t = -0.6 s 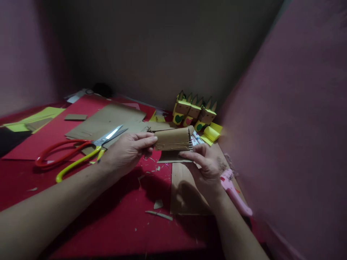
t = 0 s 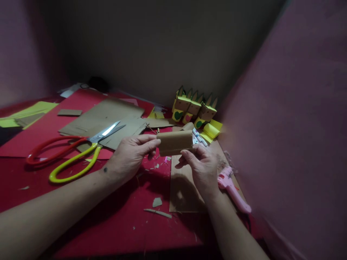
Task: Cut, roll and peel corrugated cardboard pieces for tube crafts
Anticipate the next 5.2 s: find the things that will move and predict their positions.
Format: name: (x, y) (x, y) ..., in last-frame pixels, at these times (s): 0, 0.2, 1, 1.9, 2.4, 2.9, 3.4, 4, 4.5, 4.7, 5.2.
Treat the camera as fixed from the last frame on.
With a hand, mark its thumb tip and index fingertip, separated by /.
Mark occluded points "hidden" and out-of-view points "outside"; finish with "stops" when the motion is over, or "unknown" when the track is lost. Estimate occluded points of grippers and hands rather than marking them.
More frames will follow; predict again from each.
rolled cardboard tube: (176, 142) (176, 143) (177, 144) (178, 145) (178, 143) (176, 144) (174, 150) (175, 147) (179, 149) (174, 145) (175, 150)
left hand: (161, 141)/(158, 150) (163, 143)/(162, 148) (164, 144)/(163, 150) (167, 145)/(167, 145) (172, 153)/(175, 142) (168, 151)/(171, 141) (172, 156)/(177, 147) (177, 157)/(177, 146) (176, 157)/(176, 149) (171, 152)/(172, 146) (168, 151)/(167, 151)
right hand: (181, 149)/(184, 155) (182, 148)/(183, 153) (181, 149)/(182, 152) (180, 150)/(181, 150) (181, 149)/(183, 150) (179, 151)/(178, 147) (171, 157)/(171, 151) (175, 156)/(175, 150) (175, 156)/(176, 148) (176, 154)/(174, 148) (185, 151)/(178, 150)

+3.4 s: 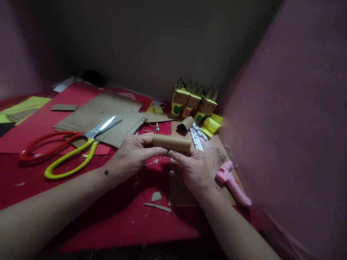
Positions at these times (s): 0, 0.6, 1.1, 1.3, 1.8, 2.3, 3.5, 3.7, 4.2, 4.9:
rolled cardboard tube: (172, 144) (174, 141) (178, 143) (172, 140) (174, 144) (173, 138) (175, 141) (174, 144) (176, 142) (156, 145)
left hand: (170, 150)/(175, 141) (175, 151)/(175, 140) (174, 151)/(174, 143) (168, 146)/(170, 140) (165, 145)/(165, 145) (168, 144)/(168, 140) (162, 147)/(161, 152) (165, 151)/(168, 148) (162, 150)/(160, 144) (166, 158)/(163, 129)
right hand: (169, 152)/(169, 145) (173, 150)/(173, 144) (173, 150)/(174, 142) (174, 148)/(172, 142) (183, 145)/(176, 144) (167, 146)/(167, 135) (169, 150)/(170, 139) (167, 152)/(169, 142) (173, 148)/(173, 135) (168, 162)/(173, 137)

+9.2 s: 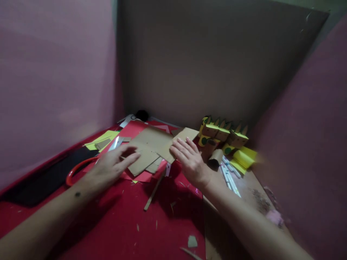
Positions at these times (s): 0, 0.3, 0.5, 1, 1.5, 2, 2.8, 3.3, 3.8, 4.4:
creased corrugated cardboard strip: (182, 142) (185, 152) (197, 156) (208, 179) (206, 186) (204, 182) (202, 179) stops
left hand: (139, 155)/(139, 152) (180, 171)/(177, 168) (192, 177)/(189, 174) (201, 198)/(201, 189) (202, 200)/(197, 206) (199, 194)/(191, 199) (200, 193)/(196, 201) (203, 200)/(199, 206) (201, 202)/(195, 207) (199, 208)/(196, 200)
right hand: (181, 155)/(169, 150) (200, 167)/(195, 149) (209, 163)/(201, 152) (226, 162)/(196, 165) (219, 161)/(210, 154) (204, 174)/(198, 163) (217, 177)/(194, 173) (222, 177)/(194, 172) (223, 175)/(195, 168) (219, 174)/(193, 172)

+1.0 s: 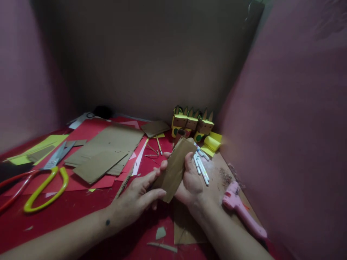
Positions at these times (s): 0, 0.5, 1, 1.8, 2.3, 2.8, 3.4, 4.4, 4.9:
creased corrugated cardboard strip: (175, 170) (173, 177) (170, 174) (168, 171) (169, 172) (170, 168) (169, 170) (168, 169) (169, 166)
left hand: (166, 191)/(168, 182) (166, 193)/(164, 199) (163, 187)/(158, 194) (164, 186)/(164, 194) (167, 193)/(166, 199) (166, 194)/(162, 201) (164, 201)/(163, 194) (163, 195)/(160, 193) (162, 190)/(159, 183)
right hand: (189, 150)/(160, 159) (183, 150)/(176, 145) (167, 166)/(163, 156) (178, 166)/(159, 167) (183, 166)/(158, 166) (183, 164)/(159, 162) (180, 163)/(158, 166) (181, 166)/(162, 166) (179, 166)/(166, 163)

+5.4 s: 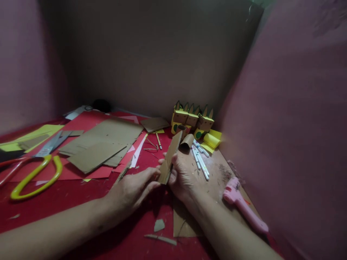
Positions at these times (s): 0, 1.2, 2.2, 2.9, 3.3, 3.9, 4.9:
creased corrugated cardboard strip: (170, 157) (166, 161) (167, 161) (169, 157) (152, 155) (144, 155) (157, 163)
left hand: (156, 183)/(161, 178) (156, 184)/(164, 179) (156, 184)/(162, 183) (155, 187)/(151, 198) (154, 182)/(149, 193) (150, 179)/(145, 188) (151, 175)/(145, 184)
right hand: (174, 155)/(167, 156) (166, 157)/(164, 150) (161, 159)/(168, 150) (156, 165)/(174, 144) (157, 169)/(153, 160) (155, 179)/(151, 188) (157, 179)/(157, 184)

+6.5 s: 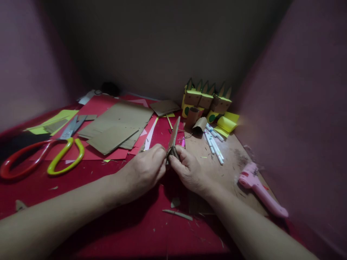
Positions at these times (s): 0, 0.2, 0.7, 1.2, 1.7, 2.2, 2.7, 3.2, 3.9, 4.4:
creased corrugated cardboard strip: (173, 139) (173, 143) (174, 139) (172, 135) (175, 140) (172, 139) (167, 146) (165, 150) (156, 148) (166, 171)
left hand: (165, 159)/(166, 165) (162, 155)/(162, 162) (163, 158)/(163, 164) (162, 162)/(162, 168) (162, 157)/(166, 154) (166, 165)/(174, 153) (161, 153)/(171, 140) (158, 156)/(175, 146) (149, 136)/(151, 148) (163, 162)/(183, 153)
right hand: (168, 157)/(173, 161) (169, 157)/(171, 158) (164, 157)/(170, 159) (168, 155)/(166, 161) (168, 157)/(171, 162) (167, 162)/(166, 165) (159, 161)/(155, 165) (161, 168)/(164, 163) (158, 171)/(153, 166) (166, 170)/(164, 161)

